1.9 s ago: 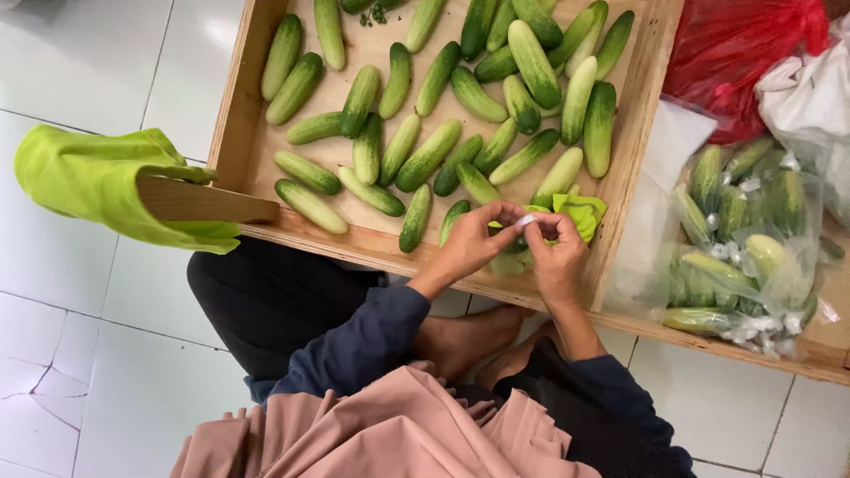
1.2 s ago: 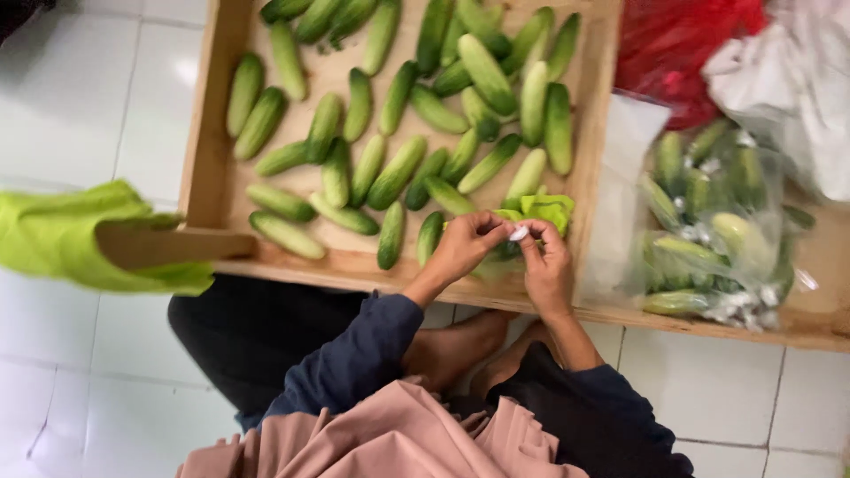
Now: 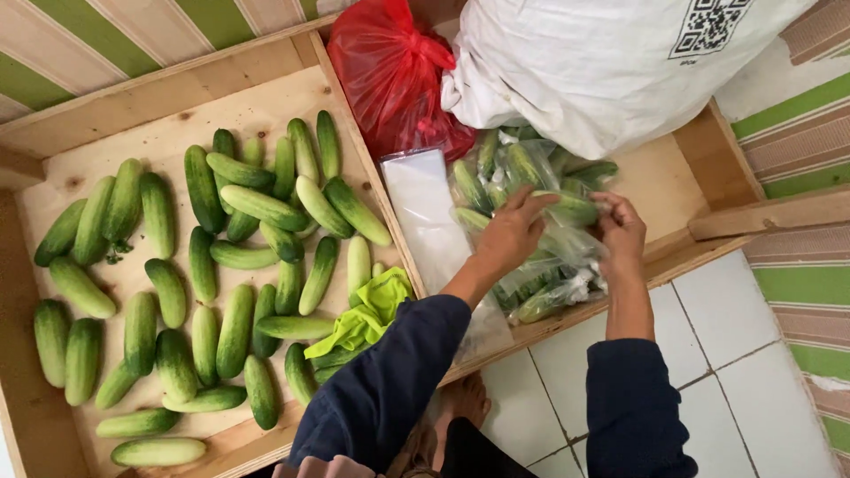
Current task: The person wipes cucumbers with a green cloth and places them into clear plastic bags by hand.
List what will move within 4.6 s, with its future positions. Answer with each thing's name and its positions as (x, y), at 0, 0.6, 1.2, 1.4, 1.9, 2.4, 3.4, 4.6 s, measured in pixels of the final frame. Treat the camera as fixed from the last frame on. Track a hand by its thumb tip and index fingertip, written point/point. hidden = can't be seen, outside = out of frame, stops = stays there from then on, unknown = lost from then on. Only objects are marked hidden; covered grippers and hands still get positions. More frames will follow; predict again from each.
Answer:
cucumber in a knotted plastic bag: (570, 208) (546, 206) (559, 201) stops
small lime green cloth: (365, 316) (365, 316) (365, 316) (365, 316) (365, 316) (365, 316) (301, 355) (322, 328)
green cucumber: (243, 255) (243, 255) (243, 255) (243, 255) (243, 255) (243, 255) (243, 255) (283, 254)
left hand: (541, 222)/(557, 198) (520, 216)/(532, 187) (530, 213)/(553, 195) (527, 207)/(552, 188) (521, 212)/(532, 179) (442, 244)/(448, 223) (318, 343)/(314, 318) (277, 253)/(272, 238)
right hand: (598, 215)/(594, 192) (585, 219)/(574, 187) (587, 214)/(569, 188) (563, 205)/(562, 187) (560, 198)/(561, 181) (461, 217)/(462, 202) (303, 345)/(290, 323) (341, 302)/(344, 277)

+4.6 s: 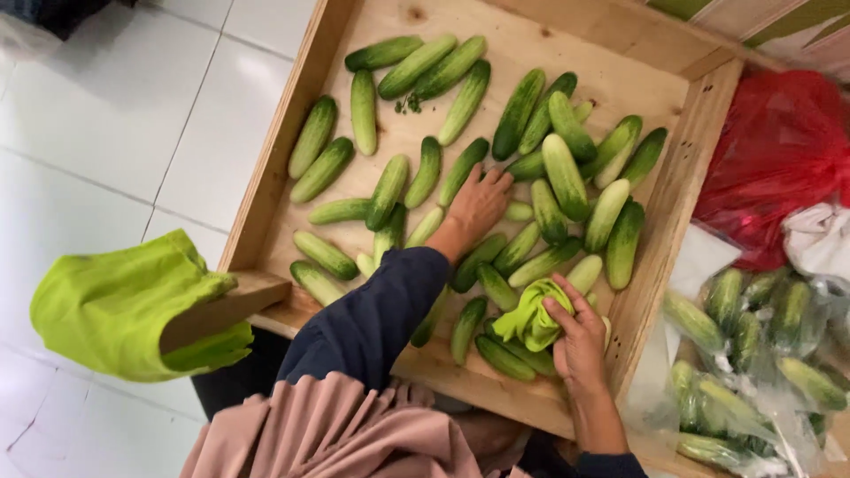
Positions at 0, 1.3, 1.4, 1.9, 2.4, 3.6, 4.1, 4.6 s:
small lime green cloth: (534, 315) (587, 300) (573, 312) (578, 335) (565, 323) (510, 372) (545, 333) (557, 362)
green cucumber: (507, 208) (566, 335) (557, 330) (550, 334) (542, 351) (516, 305) (528, 303) (551, 384)
left hand: (501, 203)/(508, 188) (562, 302)/(551, 293) (546, 297)/(557, 293) (548, 289)/(563, 320) (549, 296)/(551, 298) (504, 256)/(510, 271) (524, 289)/(520, 270) (552, 351)/(572, 353)
right hand: (552, 302)/(562, 281) (610, 297)/(614, 268) (575, 311)/(597, 279) (593, 278)/(581, 284) (555, 301)/(556, 280) (514, 360)/(502, 340) (568, 312)/(549, 294) (549, 334)/(555, 341)

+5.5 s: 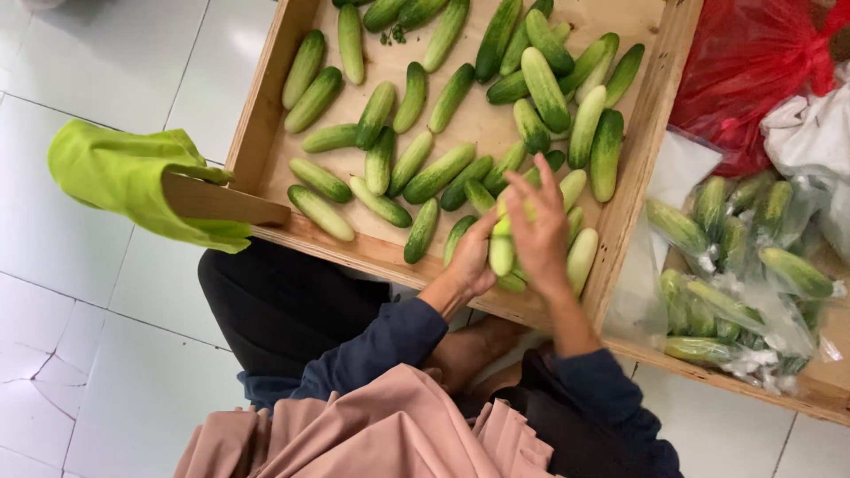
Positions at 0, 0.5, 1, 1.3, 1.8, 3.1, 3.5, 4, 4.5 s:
small lime green cloth: (513, 215) (483, 238) (498, 237) (543, 265) (538, 246) (541, 206) (554, 208) (505, 219) (485, 241)
green cucumber: (502, 247) (492, 233) (497, 206) (497, 241) (504, 207) (513, 244) (521, 236) (504, 234) (492, 207)
left hand: (503, 207)/(518, 202) (494, 192)/(510, 193) (485, 199)/(469, 178) (478, 178)/(522, 177) (502, 208)/(516, 193) (496, 204)/(524, 188) (507, 204)/(532, 208) (492, 209)/(501, 205) (481, 199)/(490, 181)
right hand: (510, 194)/(506, 175) (490, 211)/(481, 188) (486, 228)/(492, 202) (523, 229)/(518, 218) (459, 253)/(460, 227) (530, 185)/(554, 158) (560, 190)/(566, 169) (502, 198)/(529, 156) (473, 238)/(488, 189)

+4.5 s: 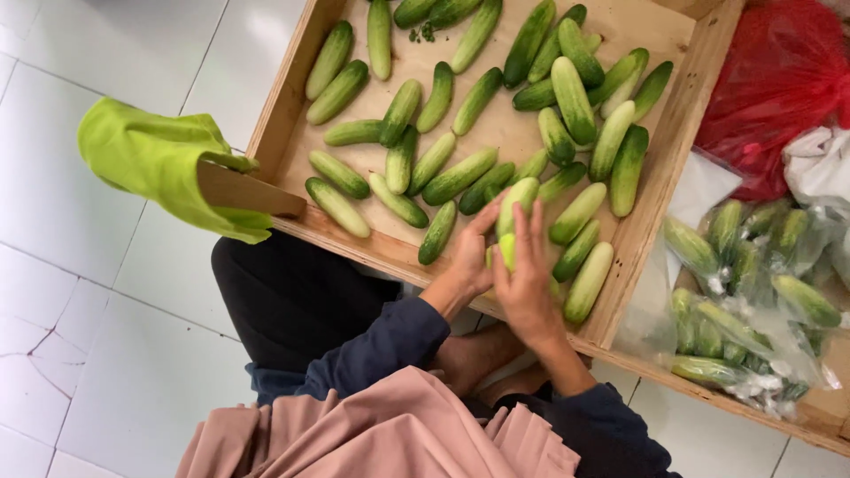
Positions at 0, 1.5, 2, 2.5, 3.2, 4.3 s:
small lime green cloth: (509, 250) (544, 245) (589, 252) (594, 250) (598, 253) (525, 236)
green cucumber: (515, 215) (531, 268) (547, 260) (544, 260) (548, 263) (522, 222)
left hand: (503, 206)/(513, 189) (531, 247)/(538, 251) (560, 282)/(564, 234) (554, 284)/(563, 236) (559, 284)/(567, 243) (525, 192)/(542, 215)
right hand: (496, 246)/(516, 198) (541, 225)/(568, 182) (593, 229)/(633, 187) (654, 211)/(590, 188) (657, 227)/(601, 198) (513, 220)/(535, 179)

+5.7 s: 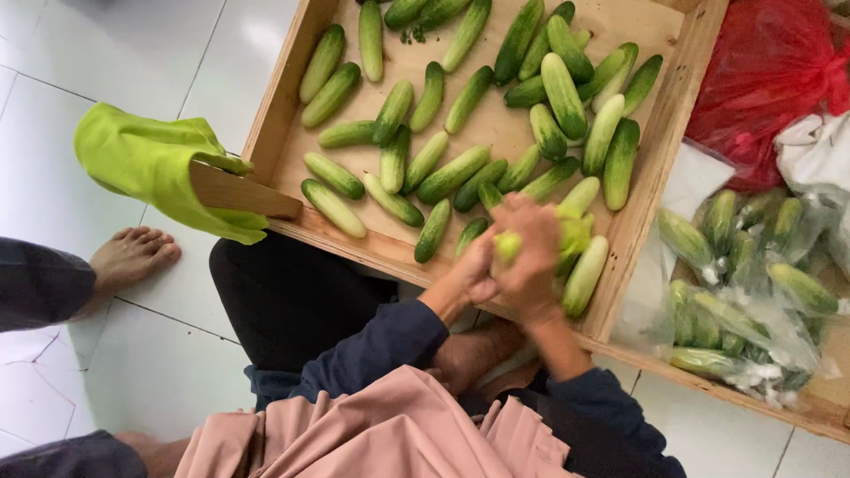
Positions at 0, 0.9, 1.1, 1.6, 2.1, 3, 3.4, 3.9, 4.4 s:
small lime green cloth: (558, 239) (508, 246) (497, 235) (555, 210) (541, 234) (538, 218) (513, 251) (481, 246) (470, 258)
green cucumber: (509, 247) (500, 241) (507, 223) (524, 260) (521, 258) (549, 278) (506, 261) (487, 248) (486, 218)
left hand: (508, 214)/(524, 228) (506, 215)/(522, 219) (508, 201)/(520, 217) (519, 211)/(535, 227) (508, 227)/(518, 234) (546, 257)/(544, 259) (507, 205)/(526, 221) (510, 224)/(515, 212) (493, 202)/(509, 213)
right hand: (491, 228)/(502, 216) (474, 243)/(504, 192) (481, 227)/(508, 182) (570, 184)/(565, 170) (584, 238)/(562, 183) (513, 210)/(515, 202) (548, 215)/(564, 182) (474, 229)/(491, 191) (457, 246)/(464, 216)

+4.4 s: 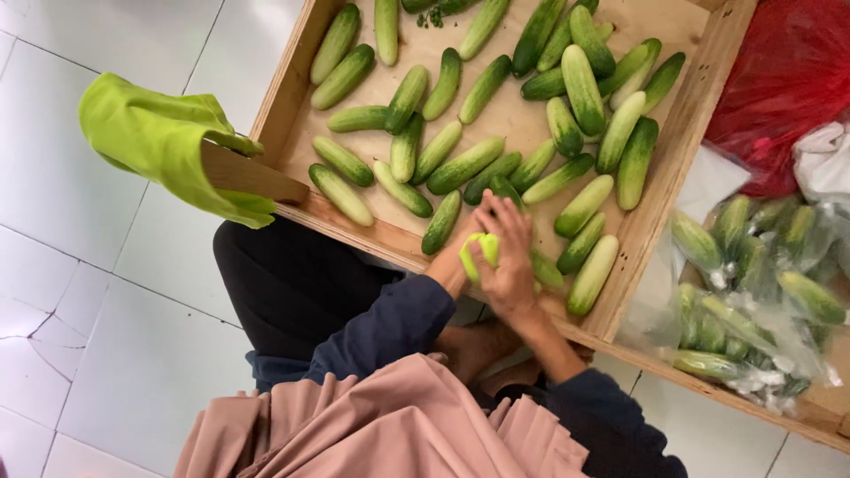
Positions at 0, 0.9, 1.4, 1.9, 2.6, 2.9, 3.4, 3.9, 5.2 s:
small lime green cloth: (481, 252) (526, 237) (522, 225) (549, 236) (579, 266) (583, 283) (571, 263) stops
green cucumber: (497, 212) (518, 239) (525, 228) (538, 245) (564, 279) (561, 261) (658, 292) (673, 321) (623, 232)
empty clear plastic bag: (691, 219) (691, 219) (691, 219) (691, 219) (691, 219) (691, 219) (691, 219) (691, 219) (536, 160)
left hand: (504, 195)/(519, 208) (532, 222)/(542, 215) (528, 220)/(537, 217) (541, 217)/(553, 224) (578, 247)/(582, 263) (579, 235)/(561, 236) (647, 274)/(664, 263) (636, 289)/(658, 285) (496, 151)/(487, 156)
right hand: (468, 240)/(476, 209) (501, 235)/(520, 186) (509, 217)/(546, 175) (536, 225)/(573, 192) (592, 242)/(608, 220) (609, 254)/(626, 239) (632, 294)/(648, 276) (653, 324)/(674, 314) (592, 238)/(626, 196)

